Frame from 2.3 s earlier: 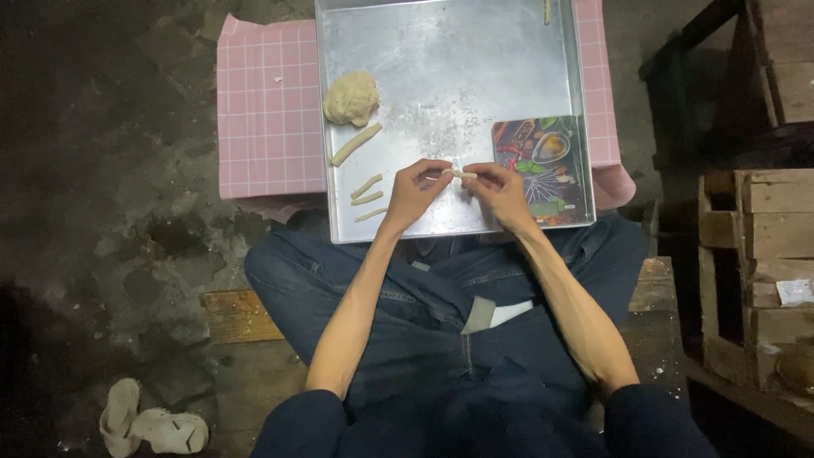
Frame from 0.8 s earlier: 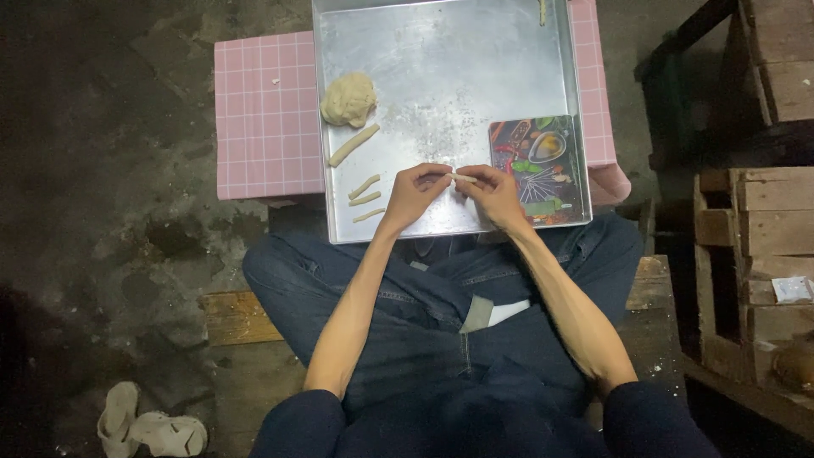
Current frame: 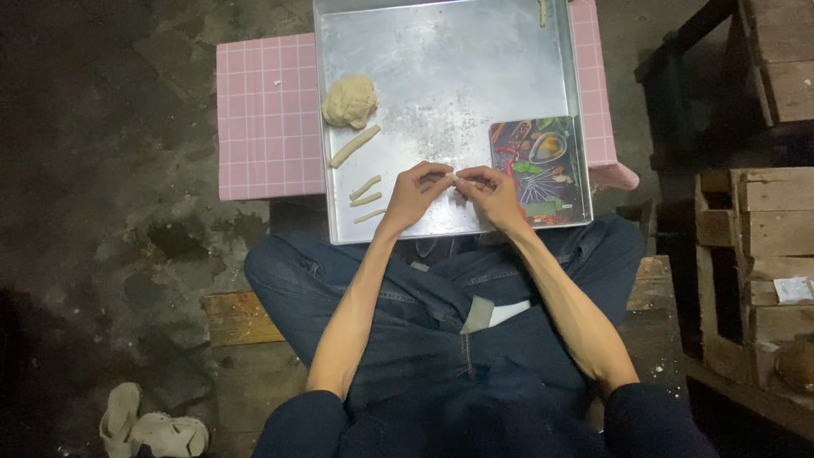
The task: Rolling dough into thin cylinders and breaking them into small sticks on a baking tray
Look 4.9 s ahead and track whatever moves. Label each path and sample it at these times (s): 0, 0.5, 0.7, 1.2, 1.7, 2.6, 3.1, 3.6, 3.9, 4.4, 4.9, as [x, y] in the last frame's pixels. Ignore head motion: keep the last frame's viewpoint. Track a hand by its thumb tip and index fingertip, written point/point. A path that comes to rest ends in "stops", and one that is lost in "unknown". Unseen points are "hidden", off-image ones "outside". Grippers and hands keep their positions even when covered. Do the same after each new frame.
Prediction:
thin dough stick: [455, 177] [452, 179] [451, 177] [450, 177] [450, 178] [468, 133] [526, 54] [531, 16] stops
left hand: [451, 180]/[454, 166] [452, 182]/[454, 169] [451, 181]/[451, 165] [446, 172]/[443, 162] [445, 172]/[438, 160] [473, 130]/[472, 116] [528, 40]/[535, 30] [529, 1]/[522, 11] [526, 7]/[516, 15] outside/[523, 9] outside/[522, 10]
right hand: [456, 182]/[458, 171] [457, 182]/[456, 171] [460, 179]/[455, 171] [454, 184]/[455, 168] [450, 192]/[455, 164] [511, 153]/[511, 145] [569, 130]/[568, 124] [571, 129]/[565, 124] [567, 132]/[561, 127] [565, 133]/[558, 131] [564, 133]/[557, 132]

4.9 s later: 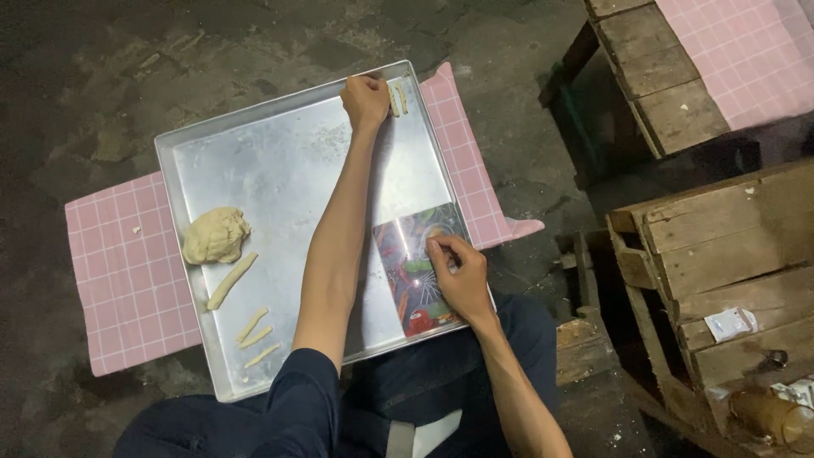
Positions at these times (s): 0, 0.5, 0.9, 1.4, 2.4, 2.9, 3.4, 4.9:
thin dough stick: [253, 324] [253, 324] [253, 324] [253, 324] [265, 321] [442, 255] stops
left hand: [378, 83]/[381, 102] [379, 84]/[387, 98] [349, 98]/[351, 100] [153, 254]/[158, 252] [169, 314]/[172, 311] [172, 313]/[178, 309] [185, 309]/[186, 305] [190, 318]/[192, 313]
right hand: [431, 246]/[425, 244] [432, 245]/[426, 242] [433, 242]/[429, 244] [352, 299]/[349, 292] [263, 329]/[263, 319] [444, 258]/[437, 250] [461, 261]/[456, 252] [439, 260]/[441, 256]

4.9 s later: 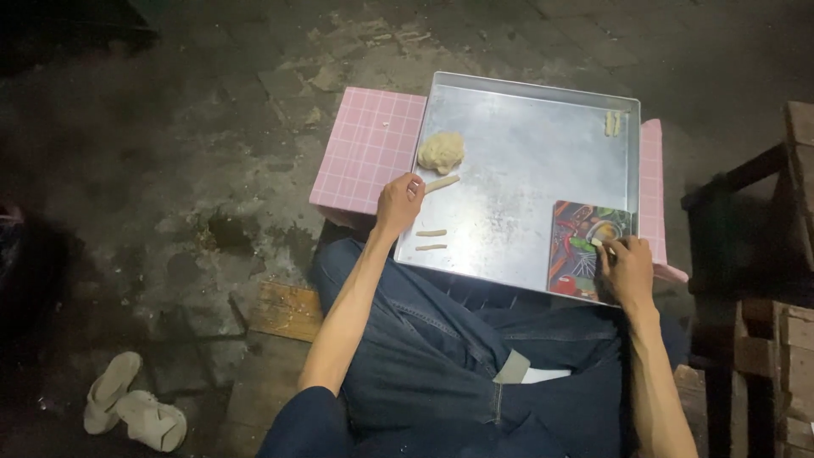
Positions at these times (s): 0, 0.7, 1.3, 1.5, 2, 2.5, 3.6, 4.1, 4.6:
thin dough stick: [603, 246] [543, 230] [505, 229] [511, 211] [509, 218] [507, 226] [519, 233] [503, 183] [517, 232]
right hand: [599, 247]/[603, 245] [544, 240]/[540, 230] [485, 243]/[506, 229] [487, 209]/[514, 193] [486, 205]/[509, 186] [483, 235]/[501, 221] [480, 245]/[495, 229] [485, 165]/[508, 151] [475, 246]/[488, 227]

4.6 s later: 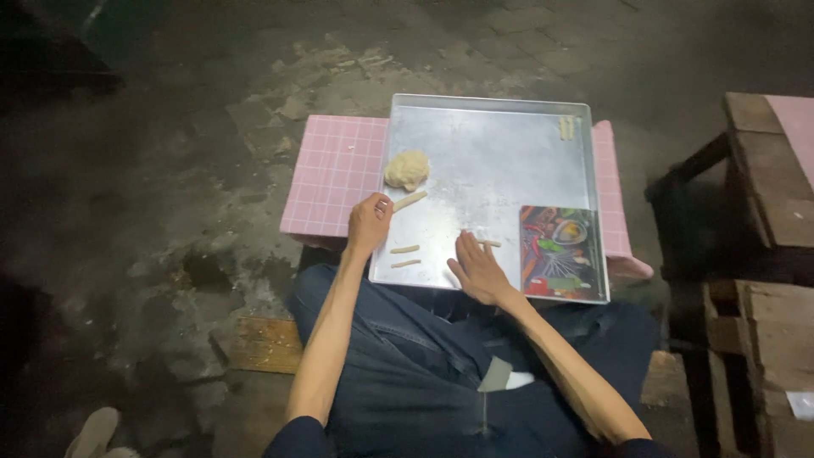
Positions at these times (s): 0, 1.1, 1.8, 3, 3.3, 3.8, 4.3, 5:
thin dough stick: [483, 242] [480, 215] [483, 240] hidden hidden [481, 240] stops
left hand: [389, 205]/[390, 204] [516, 221]/[501, 196] [479, 273]/[479, 236] [487, 258]/[480, 230] [484, 219]/[479, 192] [476, 270]/[479, 237] [484, 245]/[477, 216] [479, 261]/[473, 233]
right hand: [444, 260]/[456, 240] [533, 256]/[539, 236] [470, 263]/[480, 247] [469, 250]/[483, 235] [466, 207]/[483, 195] [468, 262]/[483, 243] [467, 234]/[481, 219] [464, 258]/[481, 240]

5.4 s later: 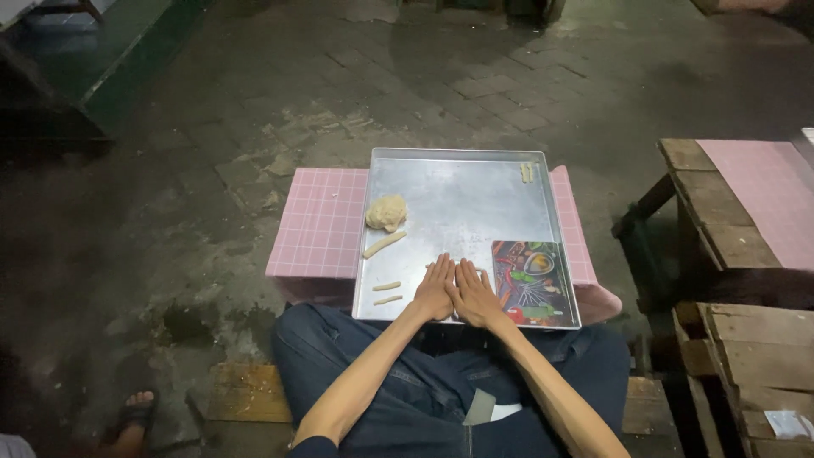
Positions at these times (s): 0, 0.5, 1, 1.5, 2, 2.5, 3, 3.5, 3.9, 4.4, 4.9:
left hand: [461, 289]/[455, 263] [457, 252]/[451, 228] [452, 304]/[449, 275] [458, 248]/[449, 226] [457, 271]/[449, 247] [456, 298]/[452, 275] [455, 292]/[452, 269] [419, 277]/[417, 270] [431, 265]/[431, 261] [442, 259]/[439, 252] [459, 273]/[453, 266]
right hand: [442, 281]/[455, 267] [437, 242]/[453, 230] [443, 299]/[454, 283] [442, 239]/[456, 227] [438, 268]/[454, 251] [440, 293]/[452, 277] [442, 288]/[454, 271] [482, 280]/[482, 281] [481, 279]/[481, 272] [473, 269]/[473, 263] [464, 271]/[466, 270]

